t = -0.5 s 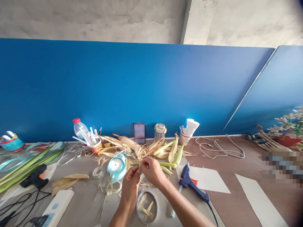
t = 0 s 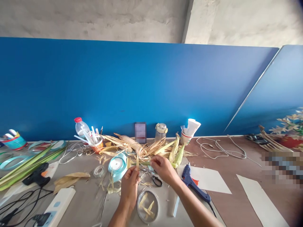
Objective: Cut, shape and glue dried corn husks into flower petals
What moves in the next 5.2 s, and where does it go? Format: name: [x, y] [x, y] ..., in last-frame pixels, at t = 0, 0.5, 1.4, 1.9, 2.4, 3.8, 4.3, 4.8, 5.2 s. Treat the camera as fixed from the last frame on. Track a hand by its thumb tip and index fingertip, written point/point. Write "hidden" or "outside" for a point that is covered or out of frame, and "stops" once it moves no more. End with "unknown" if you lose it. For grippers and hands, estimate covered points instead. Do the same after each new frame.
blue hot glue gun: [189, 180] [188, 179] [167, 179] [157, 182] [155, 181] [167, 168] stops
right hand: [153, 163]/[152, 166] [195, 184]/[193, 180] [168, 190]/[165, 181] [152, 187]/[155, 188] [152, 186]/[155, 188] [164, 167]/[161, 166] [144, 170]/[145, 173] [149, 167]/[148, 169] [146, 166]/[145, 163]

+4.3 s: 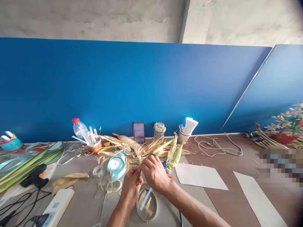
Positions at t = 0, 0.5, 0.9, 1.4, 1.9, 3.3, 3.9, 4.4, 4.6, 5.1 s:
blue hot glue gun: [165, 166] [165, 166] [165, 166] [165, 166] [165, 166] [163, 175] [158, 174] [154, 177] stops
left hand: [141, 168]/[140, 172] [139, 168]/[138, 170] [140, 167]/[140, 168] [141, 168]/[141, 170] [142, 169]/[143, 171] [136, 166]/[137, 169] stops
right hand: [142, 169]/[144, 172] [147, 166]/[147, 168] [145, 165]/[144, 162] [144, 162]/[145, 165] [143, 162]/[144, 165] [167, 183]/[165, 175] [156, 186]/[154, 181] [153, 189]/[149, 182] [154, 190]/[149, 182] [152, 192]/[149, 184]

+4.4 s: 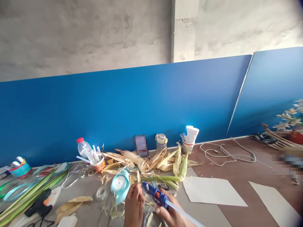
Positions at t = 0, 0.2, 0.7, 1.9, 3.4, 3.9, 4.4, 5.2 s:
blue hot glue gun: [158, 195] [157, 195] [157, 196] [159, 195] [190, 188] [199, 196] [200, 199] [200, 199]
corn husk flower bud: [139, 178] [139, 177] [139, 176] [139, 177] [139, 178] [141, 178] [145, 180] [148, 179]
left hand: [139, 183]/[140, 189] [140, 184]/[139, 187] [141, 184]/[139, 188] [140, 184]/[139, 190] [140, 183]/[140, 186] [141, 184]/[142, 186] [146, 186]/[145, 190] [146, 187]/[147, 189]
right hand: [158, 209]/[154, 202] [159, 211]/[154, 202] [156, 213]/[154, 204] [159, 209]/[153, 195] [194, 194]/[196, 194] [205, 204]/[202, 192] [147, 184]/[145, 184] [146, 184]/[147, 187]

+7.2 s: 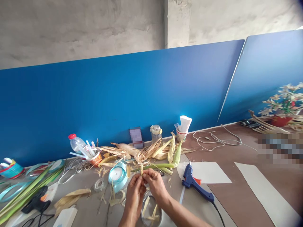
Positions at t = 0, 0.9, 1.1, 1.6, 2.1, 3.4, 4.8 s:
corn husk flower bud: [142, 170] [146, 170] [145, 172] [145, 173] [147, 172] [148, 174] [139, 170]
left hand: [144, 176]/[143, 178] [144, 176]/[146, 179] [145, 177]/[146, 180] [146, 181]/[146, 184] [148, 179]/[149, 183] [148, 179]/[149, 183] [137, 176]/[139, 175]
right hand: [142, 173]/[142, 178] [144, 172]/[148, 178] [143, 173]/[146, 180] [145, 177]/[146, 183] [147, 175]/[148, 181] unknown

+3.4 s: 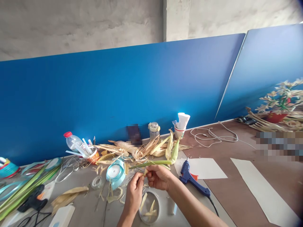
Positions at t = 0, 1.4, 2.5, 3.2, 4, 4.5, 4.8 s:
corn husk flower bud: [145, 172] [136, 168] [137, 168] [141, 171] [140, 168] stops
left hand: [145, 176]/[146, 180] [135, 174]/[137, 173] [138, 173]/[141, 174] [141, 175]/[143, 174] stops

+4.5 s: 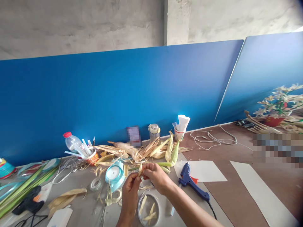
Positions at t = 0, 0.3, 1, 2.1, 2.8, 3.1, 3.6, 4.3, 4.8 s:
corn husk flower bud: [141, 170] [141, 170] [143, 172] [133, 173] [132, 169] [131, 169] [132, 168] [132, 168] [119, 167]
cut corn husk petal: [143, 204] [143, 204] [143, 204] [143, 204] [143, 204] [143, 204] hidden hidden [141, 187]
left hand: [140, 176]/[142, 176] [140, 176]/[142, 176] [141, 179]/[143, 179] [137, 176]/[136, 178] [135, 174]/[136, 180] [134, 174]/[135, 179] [136, 174]/[136, 177] [135, 174]/[135, 177] [124, 171]/[123, 170]
right hand: [143, 173]/[141, 177] [141, 168]/[144, 174] [146, 167]/[147, 170] [157, 171]/[155, 175] [148, 195]/[147, 197] [145, 204]/[146, 202] [147, 208]/[148, 204] [146, 207]/[148, 205] [145, 186]/[146, 189]

